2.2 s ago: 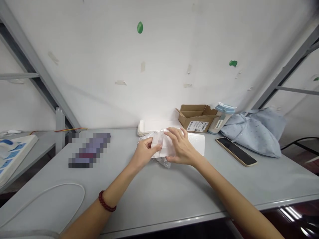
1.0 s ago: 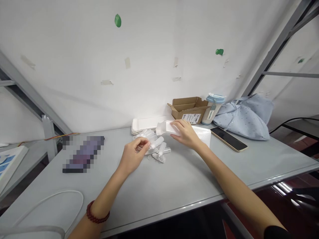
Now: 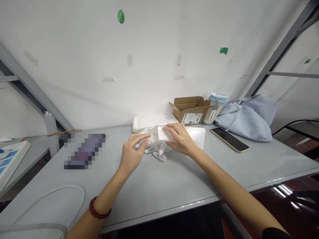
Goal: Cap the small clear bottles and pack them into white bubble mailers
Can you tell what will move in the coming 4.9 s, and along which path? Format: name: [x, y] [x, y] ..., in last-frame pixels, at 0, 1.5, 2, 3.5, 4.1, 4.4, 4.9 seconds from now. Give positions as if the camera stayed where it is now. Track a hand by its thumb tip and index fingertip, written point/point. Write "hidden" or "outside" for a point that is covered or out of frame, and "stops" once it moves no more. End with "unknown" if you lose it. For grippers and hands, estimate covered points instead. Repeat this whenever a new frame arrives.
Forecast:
white bubble mailer: [179, 136] [183, 135] [178, 138] [169, 141] [183, 124] [180, 128] [181, 130]
small clear bottle: hidden hidden hidden hidden [149, 145] [150, 147] [147, 134]
left hand: [147, 140]/[151, 136] [143, 138]/[143, 143] [150, 141]/[152, 142] [153, 145]/[150, 147] [142, 146]/[141, 147] [144, 150]/[144, 152] [140, 135]/[139, 141]
right hand: [166, 139]/[163, 130] [170, 136]/[164, 128] [167, 141]/[160, 134] [160, 148]/[155, 137] [179, 129]/[178, 117] [176, 131]/[174, 120] [177, 132]/[174, 120]

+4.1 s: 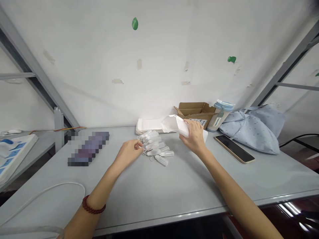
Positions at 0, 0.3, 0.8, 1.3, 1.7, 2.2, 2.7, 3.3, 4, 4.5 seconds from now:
white bubble mailer: [186, 129] [183, 133] [185, 135] [178, 142] [178, 142] [174, 143] [170, 145] [185, 140] [194, 137] [192, 138]
small clear bottle: [151, 147] [152, 150] [151, 136] [155, 140] hidden hidden hidden hidden hidden hidden
left hand: [144, 148]/[143, 149] [146, 152]/[145, 155] [144, 137]/[143, 143] [150, 141]/[149, 145] [154, 149]/[162, 150] [155, 145]/[153, 148] [154, 139]/[154, 151] [163, 143]/[171, 137] [179, 133]/[178, 133] unknown
right hand: [183, 133]/[183, 121] [179, 136]/[178, 124] [181, 137]/[178, 125] [173, 143]/[167, 133] [172, 144]/[165, 134] [169, 145]/[163, 135] [170, 145]/[161, 140] [178, 139]/[169, 137] [183, 136]/[184, 132] [183, 148]/[177, 140]

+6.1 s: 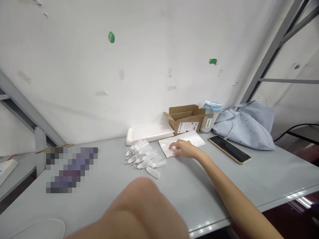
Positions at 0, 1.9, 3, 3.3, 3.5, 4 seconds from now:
white bubble mailer: [150, 133] [148, 133] [170, 154] [169, 155] [171, 152] [172, 143]
right hand: [174, 155]/[170, 149] [162, 132]/[162, 133] [150, 169]/[144, 145] [150, 167]/[143, 145] [153, 157]/[144, 147] [165, 147]/[158, 134]

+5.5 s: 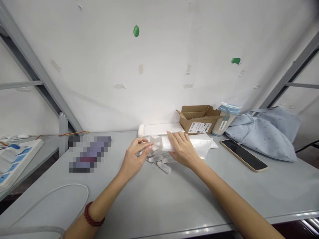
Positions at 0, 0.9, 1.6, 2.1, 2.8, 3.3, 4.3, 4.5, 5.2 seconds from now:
white bubble mailer: [184, 145] [191, 140] [191, 141] [184, 148] [197, 139] [194, 141] [191, 143] [194, 148] [186, 150]
small clear bottle: hidden [148, 142] [152, 137] [157, 146] hidden hidden hidden hidden hidden
small clear bottle: hidden hidden hidden hidden hidden [154, 147] [154, 141] [156, 144] [160, 148]
left hand: [150, 146]/[153, 144] [143, 145]/[143, 145] [142, 141]/[142, 143] [152, 148]/[156, 145] [145, 149]/[146, 147] [146, 150]/[148, 150] [141, 141]/[141, 143] [143, 142]/[143, 145] [157, 149]/[158, 149]
right hand: [172, 147]/[167, 132] [177, 141]/[177, 129] [176, 143]/[175, 130] [169, 151]/[163, 140] [183, 137]/[184, 125] [178, 141]/[178, 129] [174, 146]/[173, 132] [172, 147]/[169, 135] [167, 153]/[162, 143]

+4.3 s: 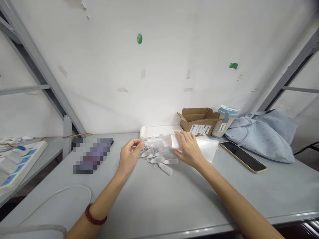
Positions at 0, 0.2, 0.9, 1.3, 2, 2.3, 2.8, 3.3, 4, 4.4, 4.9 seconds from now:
white bubble mailer: [192, 145] [197, 147] [189, 151] [184, 151] [183, 150] [179, 151] [179, 154] [174, 147] [174, 146] [184, 148] [210, 139]
small clear bottle: [156, 143] [158, 146] [162, 151] hidden hidden hidden hidden hidden hidden hidden hidden
left hand: [144, 143]/[143, 145] [146, 144]/[146, 147] [159, 151]/[160, 151] [160, 152]/[162, 154] [159, 154]/[160, 153] [161, 160]/[160, 160] [154, 159]/[151, 161] [157, 150]/[155, 151] [157, 154]/[161, 148] [162, 153]/[169, 147] [182, 141]/[183, 143]
right hand: [176, 148]/[174, 135] [174, 149]/[171, 137] [169, 155]/[164, 146] [165, 160]/[162, 144] [169, 155]/[165, 140] [167, 156]/[163, 142] [165, 160]/[158, 150] [170, 153]/[162, 144] [175, 149]/[163, 145] [176, 145]/[170, 147] [190, 134]/[189, 133]

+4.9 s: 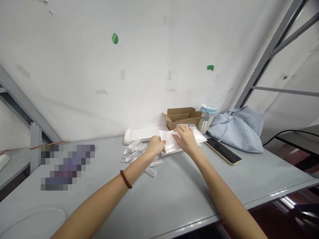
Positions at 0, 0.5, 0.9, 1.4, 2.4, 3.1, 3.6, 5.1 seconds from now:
white bubble mailer: [146, 134] [146, 134] [146, 134] [147, 132] [137, 137] [152, 136] [156, 148] [178, 145]
left hand: [167, 141]/[167, 143] [163, 146]/[159, 136] [159, 142]/[159, 135] [148, 135]/[151, 137] [138, 148]/[142, 144] [124, 137]/[122, 131] [140, 148]/[142, 144] [129, 150]/[131, 147]
right hand: [174, 134]/[174, 132] [175, 140]/[175, 140] [175, 139]/[176, 139] [175, 139]/[175, 139] [157, 147]/[155, 139] [169, 142]/[159, 133] [156, 156]/[149, 138] [163, 142]/[163, 133]

